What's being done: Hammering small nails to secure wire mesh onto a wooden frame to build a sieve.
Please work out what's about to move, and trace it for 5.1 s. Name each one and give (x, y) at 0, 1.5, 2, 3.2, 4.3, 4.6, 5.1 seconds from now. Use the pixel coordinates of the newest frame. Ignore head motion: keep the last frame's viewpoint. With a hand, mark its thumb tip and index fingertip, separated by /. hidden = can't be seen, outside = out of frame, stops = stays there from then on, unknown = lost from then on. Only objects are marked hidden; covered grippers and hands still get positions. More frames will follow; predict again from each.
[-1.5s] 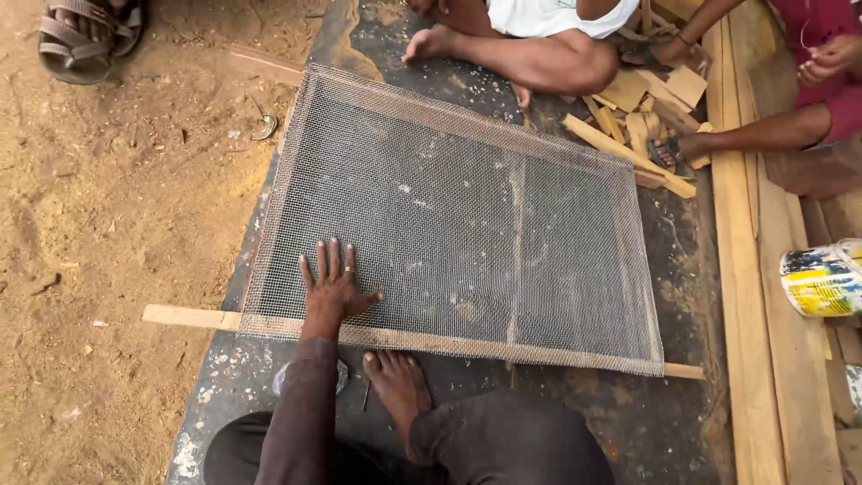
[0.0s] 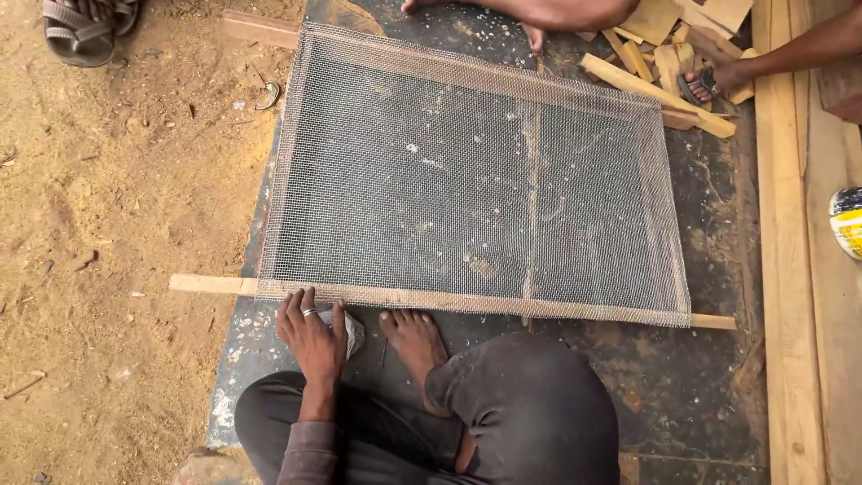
ball-peen hammer with wooden handle: hidden hidden (619, 316) (562, 192) (556, 197) (552, 197) (525, 134)
small metal nail: hidden (316, 327) (361, 286) hidden hidden hidden hidden
left hand: (340, 304)/(310, 288) (327, 323)/(322, 322) (362, 284)/(359, 274) (457, 61)/(460, 60) (458, 72)/(463, 69) (462, 88)/(473, 77) (466, 82)/(474, 67)
right hand: (389, 325)/(388, 312) (395, 327)/(392, 313) (520, 323)/(517, 303) (550, 209)/(556, 187) (545, 214)/(549, 195) (543, 214)/(546, 194) (516, 156)/(515, 132)

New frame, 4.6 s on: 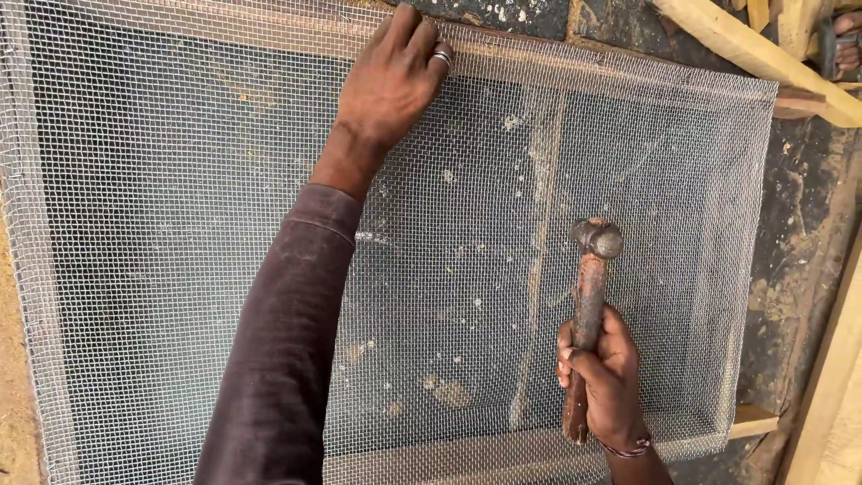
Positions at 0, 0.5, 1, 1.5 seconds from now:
ball-peen hammer with wooden handle: (589, 311) (550, 225) (488, 130) (479, 119)
left hand: (421, 68)/(441, 44) (428, 61)/(441, 35) (436, 61)/(429, 28) (438, 59)/(424, 21)
right hand: (573, 348)/(578, 299) (533, 274)/(530, 217) (474, 150)/(476, 142) (468, 138)/(471, 129)

